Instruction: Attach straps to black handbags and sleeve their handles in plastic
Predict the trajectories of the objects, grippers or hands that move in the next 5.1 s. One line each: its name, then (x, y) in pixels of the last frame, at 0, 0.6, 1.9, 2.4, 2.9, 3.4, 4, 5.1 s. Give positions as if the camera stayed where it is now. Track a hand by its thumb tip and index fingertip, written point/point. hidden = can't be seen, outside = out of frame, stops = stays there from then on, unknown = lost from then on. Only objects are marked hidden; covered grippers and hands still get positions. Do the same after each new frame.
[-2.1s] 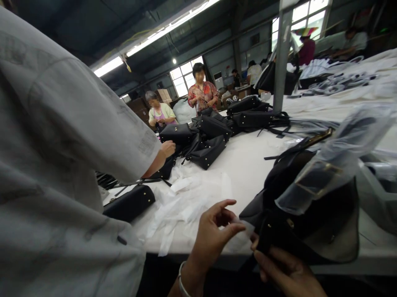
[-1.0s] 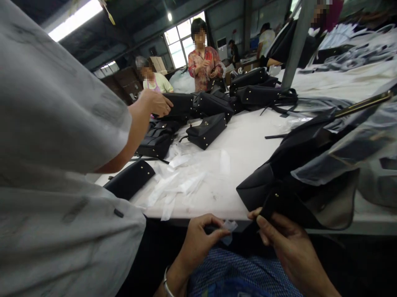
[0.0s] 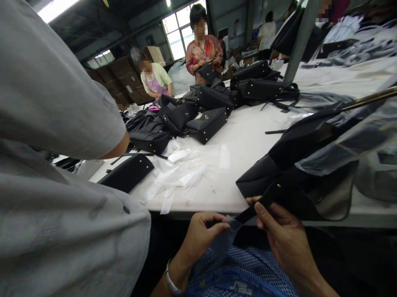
black handbag with plastic-wrapped handle: (297, 169) (297, 169) (291, 168) (288, 169) (290, 170) (294, 174) (301, 171) (289, 176)
translucent plastic strap sleeve: (225, 235) (254, 196) (252, 192) (254, 191) (255, 194) (255, 200) stops
left hand: (231, 225)/(231, 227) (258, 182)/(258, 188) (250, 191)/(253, 194) (247, 196)/(254, 191) (252, 209)/(261, 199) (253, 217)/(264, 207) (266, 206)/(260, 205) (259, 203)/(254, 202)
right hand: (256, 206)/(252, 198) (270, 199)/(255, 202) (260, 190)/(257, 192) (258, 189)/(255, 196) (257, 192)/(255, 202) (259, 196)/(259, 211) (266, 202)/(263, 215) outside

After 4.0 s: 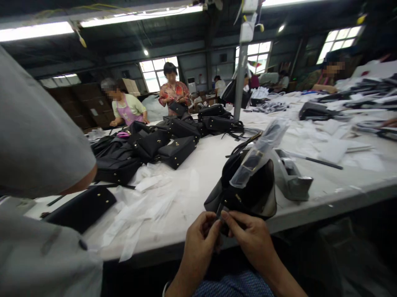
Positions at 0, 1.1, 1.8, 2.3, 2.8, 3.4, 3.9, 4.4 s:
black handbag with plastic-wrapped handle: (242, 186) (238, 191) (236, 191) (235, 186) (235, 187) stops
small piece of clear tape: hidden (308, 171) (300, 209) (219, 214) (220, 210) hidden hidden hidden
left hand: (223, 219)/(221, 220) (219, 218)/(217, 219) (215, 216)/(216, 217) (216, 219)/(218, 219) (217, 224)/(219, 223) (214, 217)/(218, 233) (217, 219)/(220, 239) (217, 219)/(220, 237)
right hand: (223, 215)/(223, 229) (317, 170)/(311, 172) (301, 205)/(303, 208) (217, 216)/(219, 222) (216, 215)/(221, 227) (221, 224)/(219, 225) (220, 219)/(216, 221) (222, 231)/(213, 216)

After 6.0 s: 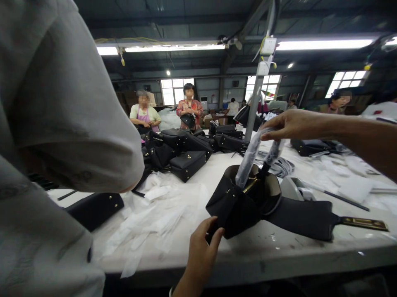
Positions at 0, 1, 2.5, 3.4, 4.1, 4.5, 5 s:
translucent plastic strap sleeve: hidden hidden hidden (190, 195) (212, 220) (215, 240) (206, 265)
left hand: (223, 227)/(221, 220) (185, 218)/(188, 216) (187, 293)/(191, 281) (195, 194)/(193, 194) (217, 216)/(213, 212) (225, 237)/(217, 223) (215, 259)/(209, 235)
right hand: (271, 117)/(269, 129) (230, 214)/(227, 223) (236, 219)/(229, 222) (234, 218)/(228, 222) (231, 219)/(224, 218) (235, 220)/(228, 224) (238, 215)/(234, 218)

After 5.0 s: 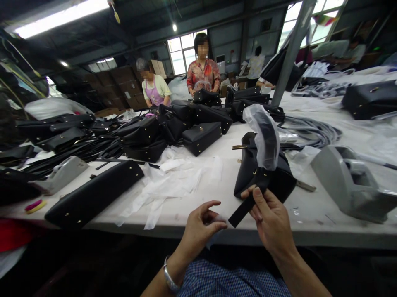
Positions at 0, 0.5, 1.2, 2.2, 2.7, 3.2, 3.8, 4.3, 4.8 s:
black handbag with plastic-wrapped handle: (264, 173) (264, 174) (264, 173) (265, 169) (263, 165) (263, 166) (263, 168) stops
translucent plastic strap sleeve: (216, 229) (215, 243) (219, 243) (247, 202) (253, 199) (255, 199) (259, 188) (254, 191) (249, 205)
left hand: (226, 226)/(220, 204) (226, 229)/(222, 207) (229, 230)/(225, 208) (254, 185)/(253, 189) (255, 175)/(255, 180) (255, 188)/(252, 190) (256, 192)/(258, 191) (251, 207)/(259, 199) (233, 198)/(243, 209)
right hand: (254, 188)/(249, 191) (254, 188)/(249, 190) (254, 189)/(248, 191) (268, 185)/(257, 199) (258, 180)/(256, 192) (261, 180)/(260, 195) (260, 181)/(265, 200) (254, 184)/(257, 202) (259, 183)/(256, 196)

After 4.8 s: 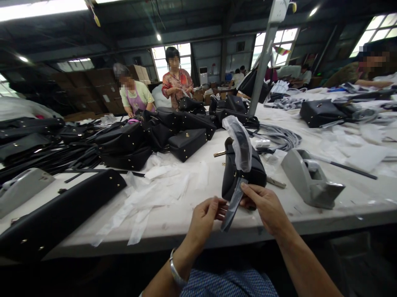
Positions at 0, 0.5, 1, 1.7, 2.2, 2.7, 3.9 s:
translucent plastic strap sleeve: (233, 205) (237, 200) (237, 191) (237, 191) (238, 192) (237, 193) (240, 195)
small piece of clear tape: hidden hidden hidden (333, 184) (285, 207) (240, 188) hidden
left hand: (219, 200)/(228, 210) (241, 191)/(240, 199) (240, 194)/(239, 200) (240, 195)/(239, 202) (239, 195)/(240, 199) (239, 196)/(241, 199) (238, 199)/(241, 209)
right hand: (240, 184)/(239, 196) (242, 185)/(242, 200) (325, 171)/(317, 170) (348, 180)/(340, 184) (289, 206)/(284, 208) (240, 188)/(242, 199) (240, 194)/(230, 192)

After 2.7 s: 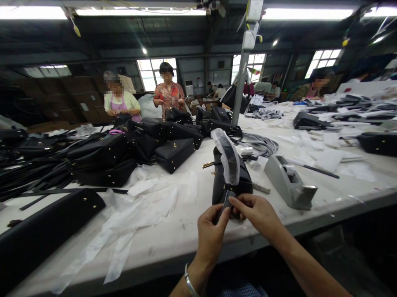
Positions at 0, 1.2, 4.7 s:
black handbag with gold clasp: (175, 154) (175, 154) (206, 140)
left hand: (229, 208)/(231, 211) (229, 211)/(232, 221) (204, 128)/(198, 131)
right hand: (230, 199)/(233, 210) (230, 206)/(221, 204) (243, 177)/(239, 173)

